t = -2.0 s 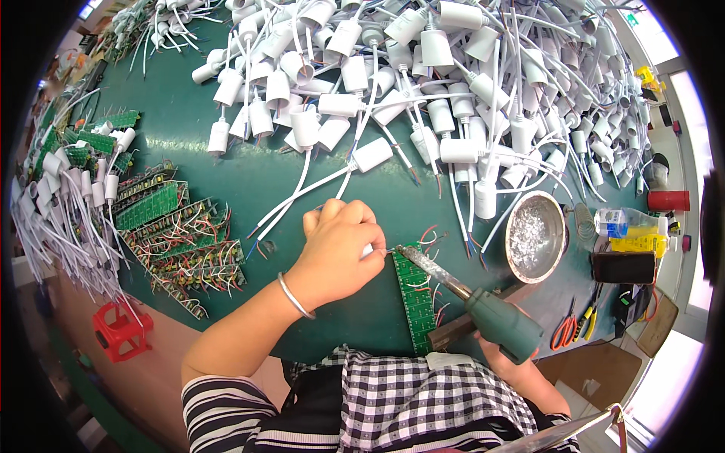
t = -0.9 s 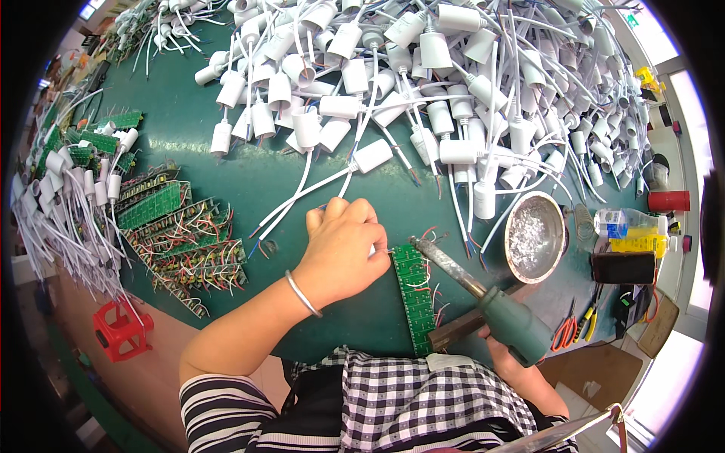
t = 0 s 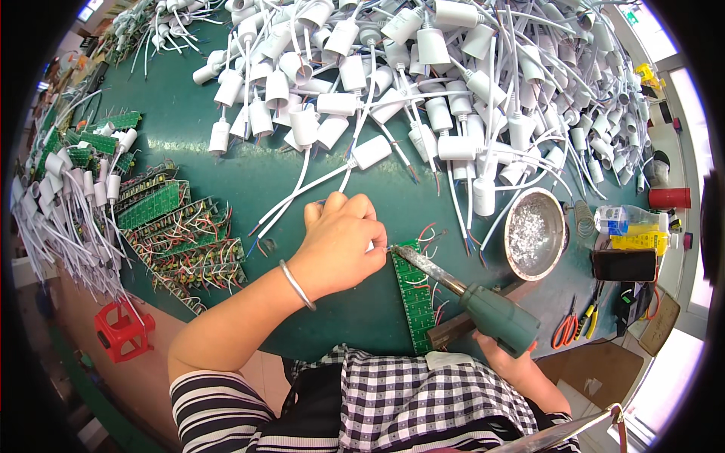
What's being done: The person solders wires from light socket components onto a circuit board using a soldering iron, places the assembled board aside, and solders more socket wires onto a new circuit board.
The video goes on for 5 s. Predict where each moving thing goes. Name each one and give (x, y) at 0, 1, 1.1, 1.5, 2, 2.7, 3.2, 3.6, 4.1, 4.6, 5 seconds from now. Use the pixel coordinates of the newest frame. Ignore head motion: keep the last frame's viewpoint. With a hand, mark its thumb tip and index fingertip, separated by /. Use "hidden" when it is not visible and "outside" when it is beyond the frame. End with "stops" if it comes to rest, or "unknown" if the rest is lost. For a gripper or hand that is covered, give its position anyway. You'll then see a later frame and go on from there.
green soldering gun: (486, 309) (539, 305) (538, 302) (513, 306) (500, 322) (500, 322) (499, 322) (489, 325) (481, 320) (493, 320) (482, 318)
white light socket with cable: (372, 152) (375, 148) (389, 184) (373, 282) (378, 269) (363, 258) (372, 265) stops
right hand: (474, 338)/(478, 313) (516, 331)/(527, 298) (515, 329)/(523, 296) (499, 339)/(494, 307) (483, 348)/(490, 313) (479, 345)/(480, 330) (480, 346)/(481, 330) (473, 349)/(487, 319) (468, 342)/(483, 312) (471, 346)/(484, 315) (468, 345)/(475, 319)

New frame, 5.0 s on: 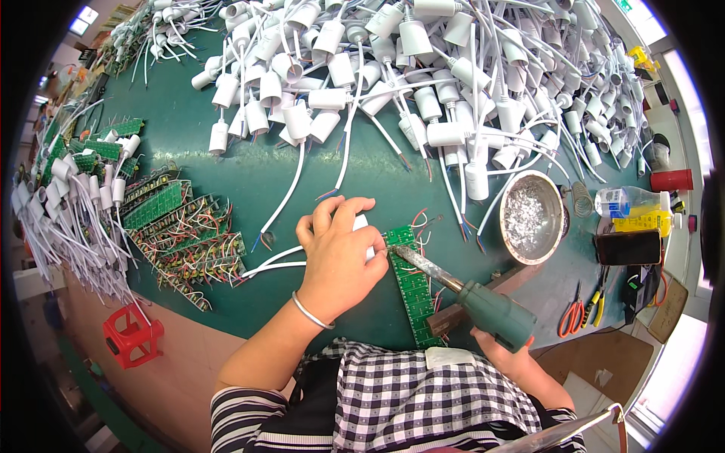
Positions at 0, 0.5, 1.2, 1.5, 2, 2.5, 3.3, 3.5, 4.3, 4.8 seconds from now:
green soldering gun: (484, 306) (585, 321) (540, 308) (524, 313) (484, 314) (482, 314) (530, 302) (544, 294) (564, 278) (575, 267)
white light socket with cable: (370, 252) (368, 252) (364, 261) (364, 258) (370, 256) (371, 256) (370, 256) (357, 259) (369, 243) (377, 231)
right hand: (470, 334)/(476, 307) (559, 334)/(573, 304) (516, 331)/(519, 298) (501, 333)/(504, 309) (476, 332)/(476, 314) (472, 335)/(484, 303) (510, 328)/(509, 298) (519, 322)/(521, 290) (554, 308)/(557, 279) (554, 307)/(560, 276)

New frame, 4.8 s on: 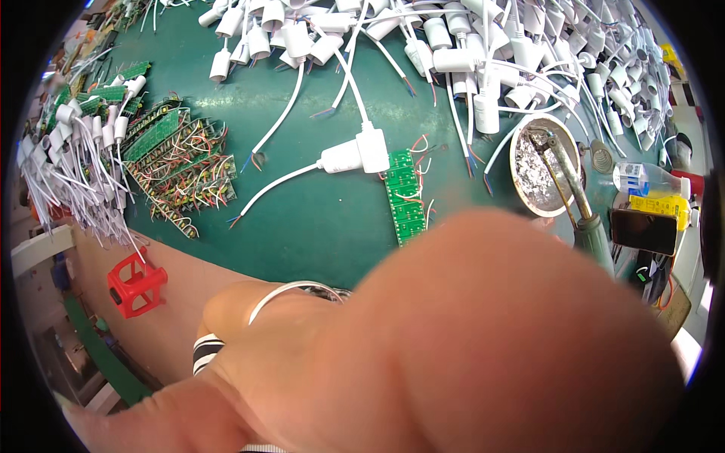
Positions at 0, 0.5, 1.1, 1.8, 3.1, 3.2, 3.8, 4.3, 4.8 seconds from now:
green soldering gun: (589, 232) (588, 243) (592, 247) (587, 246) (584, 238) (585, 239) (571, 238) (538, 256) (513, 268)
white light socket with cable: (230, 23) (230, 23) (230, 23) (230, 23) (230, 23) (230, 23) hidden (358, 206) (369, 204)
left hand: outside/(363, 407) (578, 394)/(625, 310) outside unknown
right hand: (562, 271)/(571, 241) (559, 271)/(566, 240) (559, 273)/(566, 242) (559, 271)/(560, 241) (559, 263)/(555, 232) (558, 266)/(554, 235) (545, 265)/(552, 233) (511, 290)/(513, 249) (489, 291)/(491, 264)

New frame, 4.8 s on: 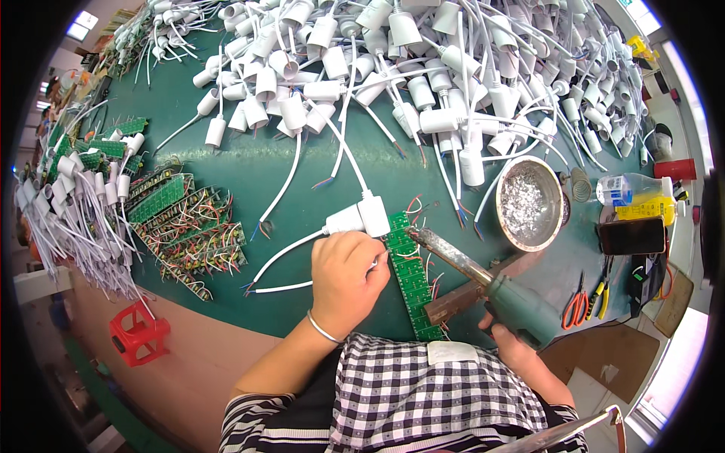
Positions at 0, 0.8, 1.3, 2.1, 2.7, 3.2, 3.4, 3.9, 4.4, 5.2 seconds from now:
green soldering gun: (510, 300) (494, 310) (491, 306) (587, 297) (514, 324) (492, 316) (492, 314) (549, 318) (555, 302) (572, 284)
white light socket with cable: (373, 264) (374, 265) (377, 264) (368, 262) (376, 269) (380, 265) (382, 265) (379, 263) (367, 258) (399, 235)
left hand: (381, 259)/(377, 253) (379, 260)/(377, 257) (381, 259)/(378, 256) (374, 257)/(371, 254) (381, 265)/(379, 261) (382, 262)/(381, 259) (383, 262)/(382, 258) (383, 260)/(381, 258) (378, 265)/(373, 245) outside
right hand: (490, 324)/(489, 300) (483, 327)/(484, 310) (479, 331)/(482, 308) (570, 314)/(581, 293) (497, 341)/(494, 324) (484, 330)/(482, 319) (483, 329)/(480, 320) (511, 336)/(519, 300) (530, 324)/(533, 290) (547, 305)/(550, 280)

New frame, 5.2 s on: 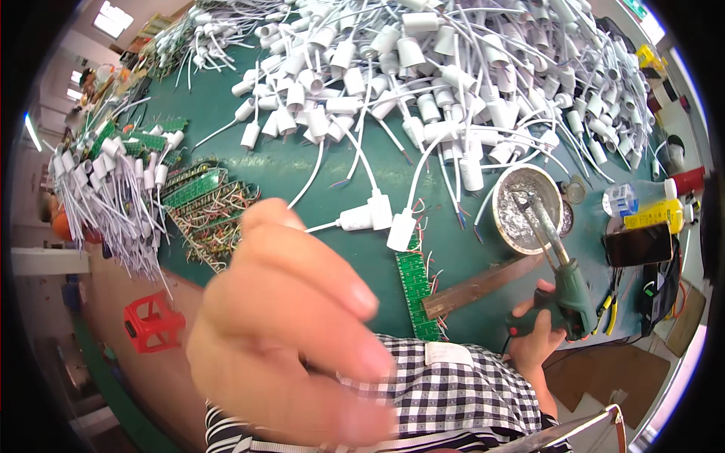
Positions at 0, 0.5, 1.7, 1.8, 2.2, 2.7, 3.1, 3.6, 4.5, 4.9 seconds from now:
green soldering gun: (570, 288) (565, 289) (530, 316) (518, 328) (498, 334) (487, 332) (484, 331) (481, 331) (552, 328) (510, 336)
white light socket with cable: (317, 122) (317, 122) (369, 274) (371, 273) (378, 270) stops
left hand: (353, 425)/(375, 425) outside (373, 275)/(372, 262) (379, 270)/(376, 262) (383, 265)/(380, 261) (385, 268)/(383, 263) stops
right hand: (544, 309)/(548, 285) (536, 313)/(543, 285) (503, 338)/(504, 307) (494, 346)/(493, 327) (477, 351)/(476, 340) (475, 347)/(476, 331) (474, 344)/(474, 330) (469, 348)/(470, 337) (526, 342)/(535, 310) (488, 349)/(486, 337)

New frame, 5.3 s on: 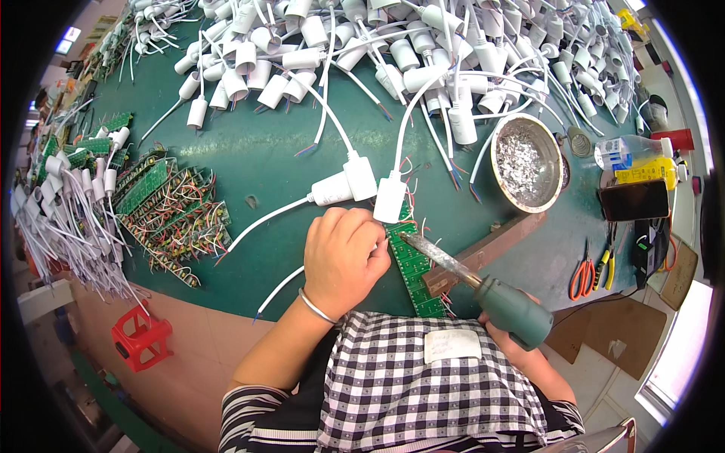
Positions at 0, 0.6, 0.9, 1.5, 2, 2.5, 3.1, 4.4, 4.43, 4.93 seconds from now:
green soldering gun: (503, 304) (491, 304) (506, 311) (539, 295) (566, 278) (580, 271) (575, 272) (522, 301) (521, 302) (510, 311)
white light socket with cable: (373, 247) (376, 246) (377, 244) (369, 244) (371, 221) (357, 226) stops
left hand: (378, 244)/(376, 240) (378, 245)/(375, 240) (378, 243)/(375, 239) (378, 244)/(375, 237) (376, 247)/(394, 239) (298, 91)/(292, 64) (234, 60)/(229, 46) (377, 260)/(376, 254) (377, 259)/(376, 254) (382, 260)/(383, 254)
right hand: (484, 323)/(482, 310) (478, 323)/(482, 308) (488, 323)/(498, 295) (514, 319)/(513, 279) (540, 299)/(543, 266) (555, 292)/(558, 261) (550, 292)/(555, 261) (502, 320)/(498, 307) (501, 321)/(498, 308) (490, 330)/(490, 313)

